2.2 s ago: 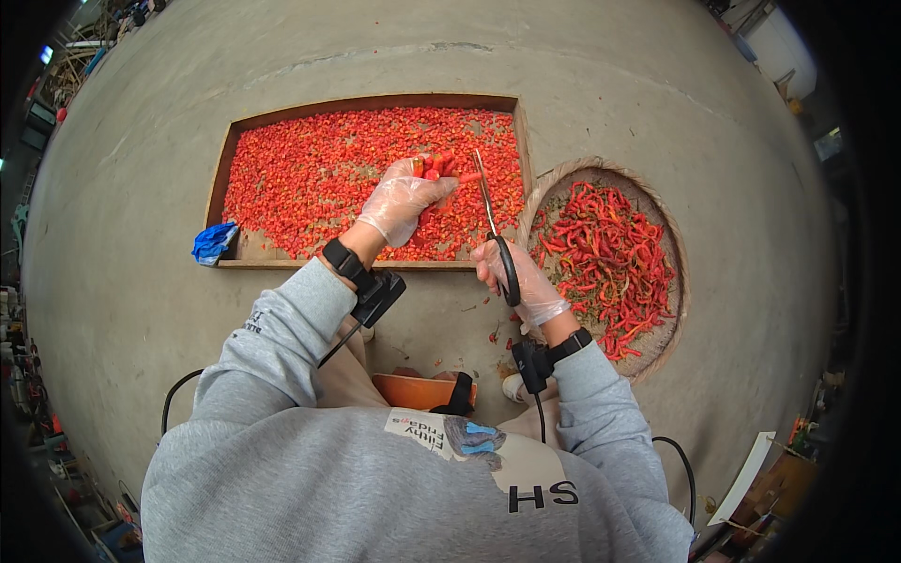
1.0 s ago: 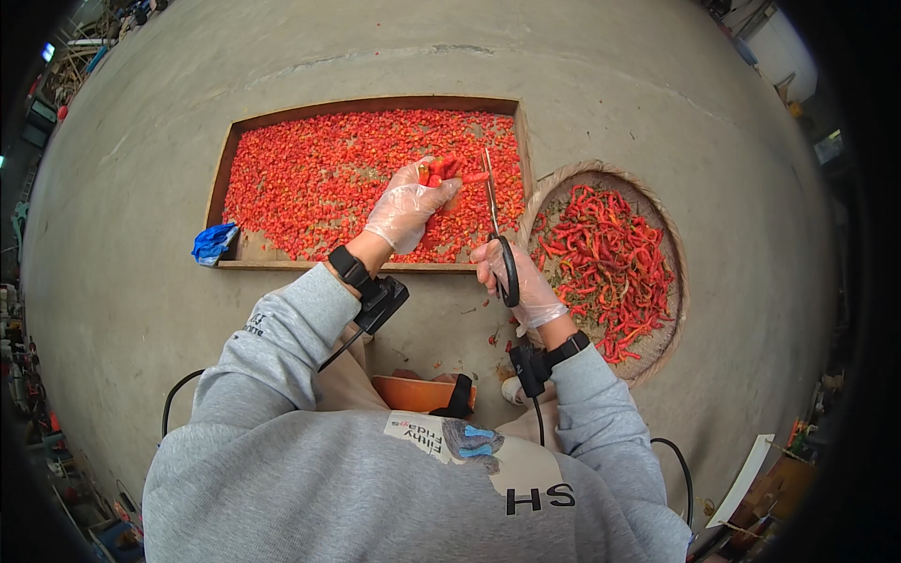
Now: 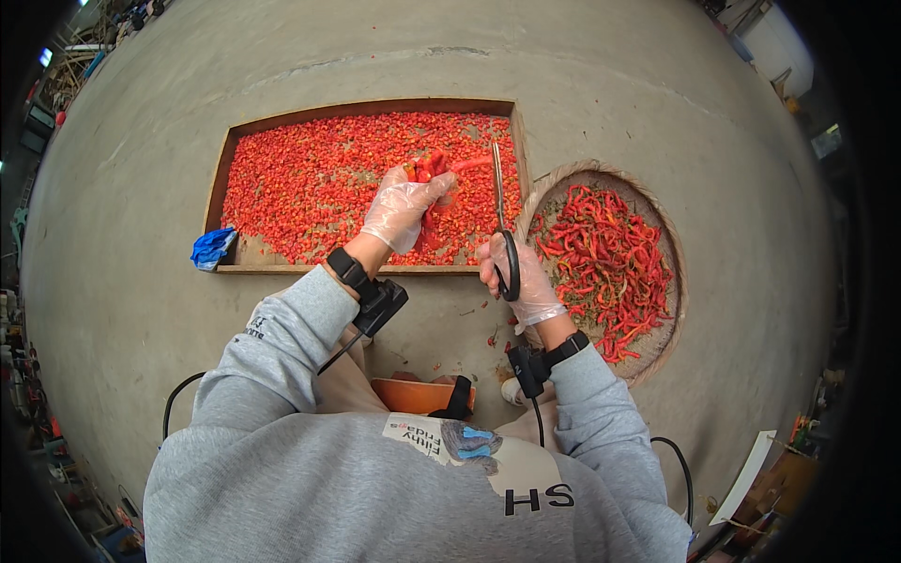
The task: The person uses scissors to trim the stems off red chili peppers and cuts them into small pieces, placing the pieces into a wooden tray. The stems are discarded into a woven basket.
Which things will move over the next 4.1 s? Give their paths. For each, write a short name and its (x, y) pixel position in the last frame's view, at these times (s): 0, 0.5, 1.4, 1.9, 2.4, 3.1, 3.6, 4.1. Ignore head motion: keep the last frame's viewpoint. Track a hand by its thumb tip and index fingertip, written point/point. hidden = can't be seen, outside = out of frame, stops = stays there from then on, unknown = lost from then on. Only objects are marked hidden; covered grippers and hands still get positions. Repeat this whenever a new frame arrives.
black-handled scissors: (503, 222) (499, 226) (490, 233) (495, 229) (489, 232) (493, 231) (488, 232) (486, 234)

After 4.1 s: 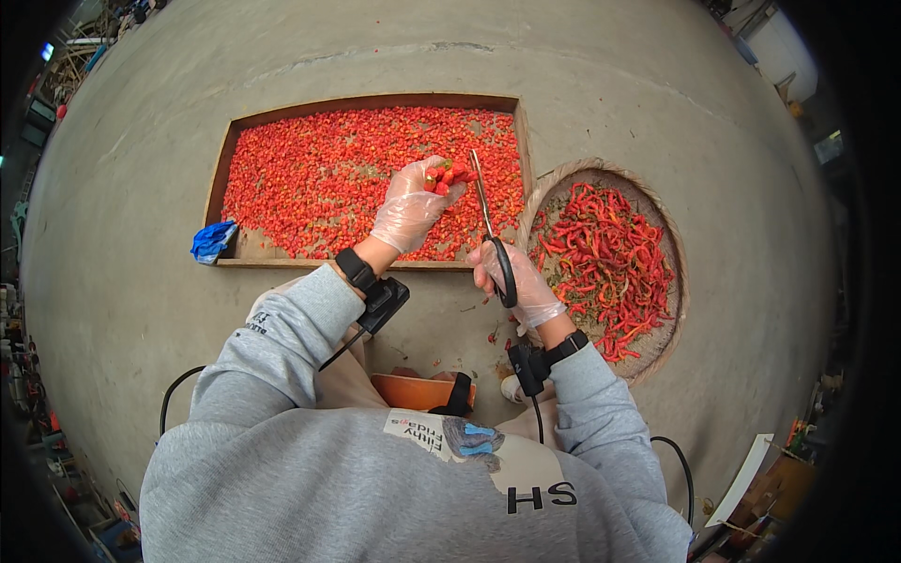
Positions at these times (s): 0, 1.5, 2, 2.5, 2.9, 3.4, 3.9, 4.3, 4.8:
left hand: (466, 187)/(462, 176) (465, 183)/(461, 178) (463, 179)/(459, 177) (466, 183)/(458, 180) (462, 184)/(456, 174) (453, 176)/(447, 163) stops

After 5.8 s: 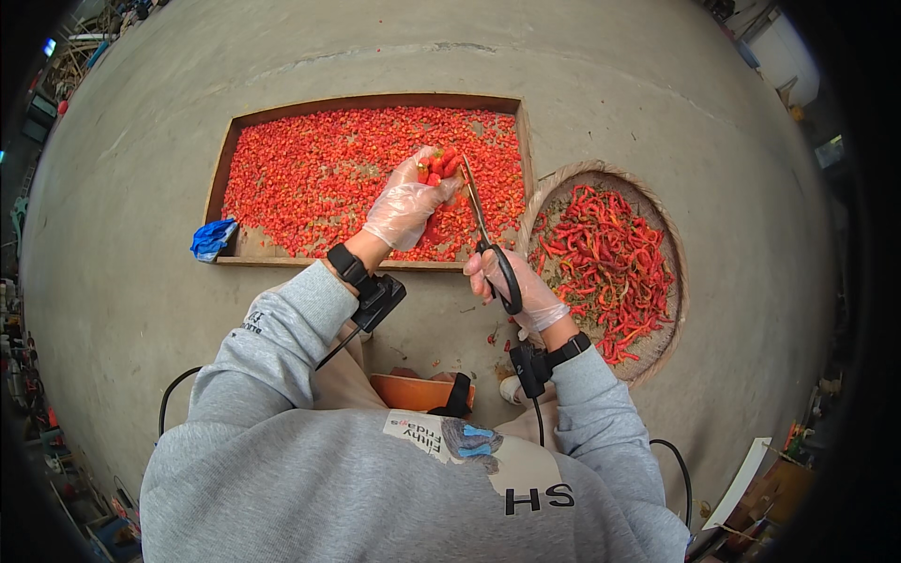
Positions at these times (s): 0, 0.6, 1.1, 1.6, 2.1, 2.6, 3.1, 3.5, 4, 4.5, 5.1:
black-handled scissors: (484, 235) (495, 232) (492, 234) (495, 233) (507, 223) (500, 228) (494, 236) (497, 243) stops
bunch of red chili peppers: (439, 167) (429, 165) (440, 179) (439, 185) (432, 178) (431, 179) (420, 187) (418, 179) (427, 185) (430, 184) (427, 177)
left hand: (461, 179)/(453, 164) (447, 168)/(439, 163) (463, 187)/(459, 192) (453, 183)/(456, 188) (449, 183)/(448, 188) (446, 187)/(442, 188) (433, 202)/(429, 201) (431, 192)/(428, 195) (438, 198)/(432, 196) (440, 196)/(437, 195) (441, 190)/(438, 189)
right hand: (479, 267)/(473, 272) (487, 246)/(480, 267) (490, 247)/(474, 261) (490, 247)/(480, 261) (502, 232)/(488, 254) (499, 241)/(479, 257) (488, 254)/(485, 267) (491, 259)/(484, 270) (489, 261)/(486, 268) (491, 258)/(483, 271) (487, 268)/(482, 276)

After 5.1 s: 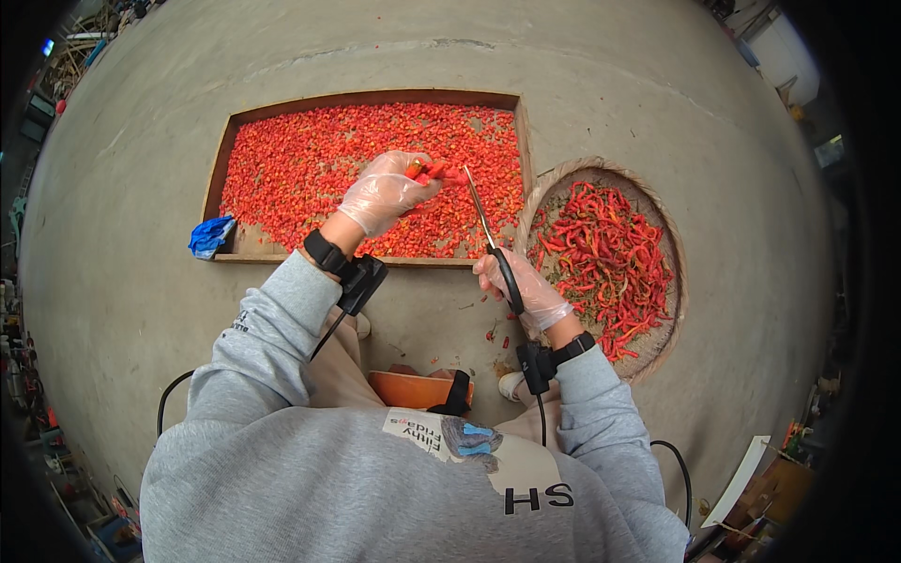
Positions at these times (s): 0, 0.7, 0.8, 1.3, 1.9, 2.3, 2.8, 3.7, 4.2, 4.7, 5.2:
black-handled scissors: (490, 241) (502, 230) (504, 228) (498, 234) (493, 234) (498, 229) (492, 233) (499, 226) stops
bunch of red chili peppers: (425, 173) (424, 166) (422, 161) (432, 171) (429, 161) (450, 179) (441, 166) (450, 178) (455, 187) (453, 186) (439, 167)
left hand: (439, 186)/(436, 185) (445, 174)/(440, 174) (442, 168)/(438, 168) (449, 182)/(449, 179) (439, 168)/(432, 161) (448, 191)/(452, 164) (444, 179)/(438, 158) (438, 192)/(448, 164) (442, 199)/(456, 174) (446, 195)/(455, 169) (459, 180)/(458, 164)
right hand: (485, 264)/(481, 272) (493, 249)/(488, 259) (494, 249)/(490, 260) (494, 245)/(484, 265) (492, 249)/(479, 268) (489, 243)/(484, 252) (492, 247)/(477, 267) (495, 238)/(486, 263) (497, 238)/(482, 264) (500, 244)/(477, 266) (496, 240)/(485, 260)

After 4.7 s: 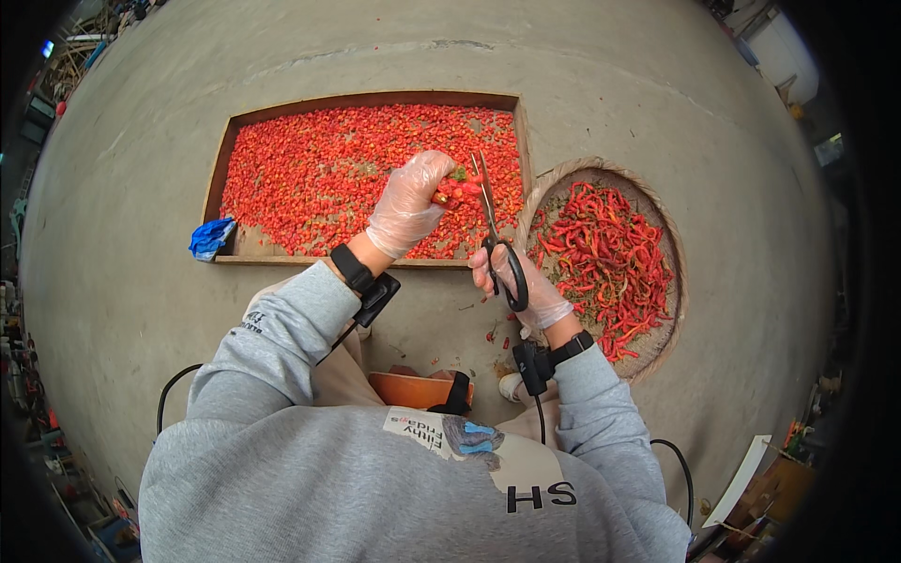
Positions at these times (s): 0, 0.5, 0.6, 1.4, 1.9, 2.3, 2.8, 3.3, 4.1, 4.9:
bunch of red chili peppers: (452, 187) (438, 168) (434, 167) (436, 166) (442, 172) (446, 175) (445, 176) (435, 172) (427, 162) (431, 163)
left hand: (445, 196)/(454, 170) (458, 182)/(456, 166) (455, 181)/(454, 165) (456, 178)/(456, 159) (465, 186)/(465, 175) (471, 187)/(469, 175) (462, 180)/(464, 187) (462, 171)/(463, 174) (456, 164)/(450, 156) (457, 168)/(454, 161)
right hand: (499, 245)/(476, 267) (495, 241)/(485, 261) (492, 250)/(481, 262) (487, 249)/(483, 261) (495, 242)/(480, 260) (496, 244)/(481, 261) (496, 234)/(483, 260) (488, 241)/(481, 263) (491, 247)/(478, 263) (482, 253)/(483, 262)

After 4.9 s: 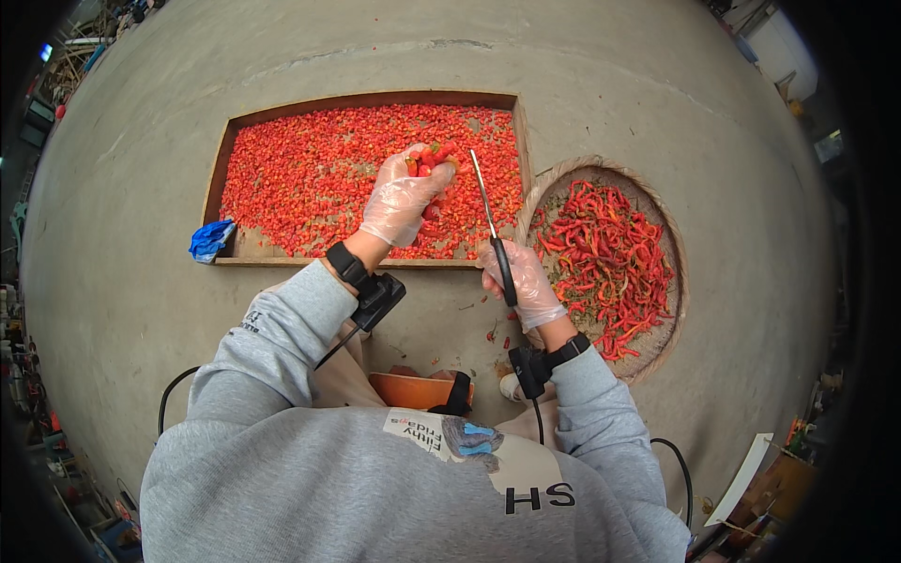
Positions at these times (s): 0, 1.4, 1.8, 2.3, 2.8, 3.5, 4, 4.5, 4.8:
bunch of red chili peppers: (428, 163) (430, 162) (439, 171) (434, 168) (443, 181) (431, 169) (446, 180) (440, 171) (442, 172)
left hand: (454, 167)/(452, 161) (456, 171)/(452, 160) (464, 181)/(460, 171) (456, 177)/(445, 183) (462, 188)/(453, 180) (452, 175)/(445, 170) (458, 190)/(448, 176) (454, 180)/(444, 171) (463, 181)/(452, 178)
right hand: (481, 253)/(482, 262) (483, 252)/(476, 264) (482, 249)/(477, 259) (486, 249)/(482, 258) (487, 245)/(478, 261) (488, 247)/(477, 260) (491, 238)/(479, 260) (491, 243)/(472, 262) (498, 235)/(481, 258)

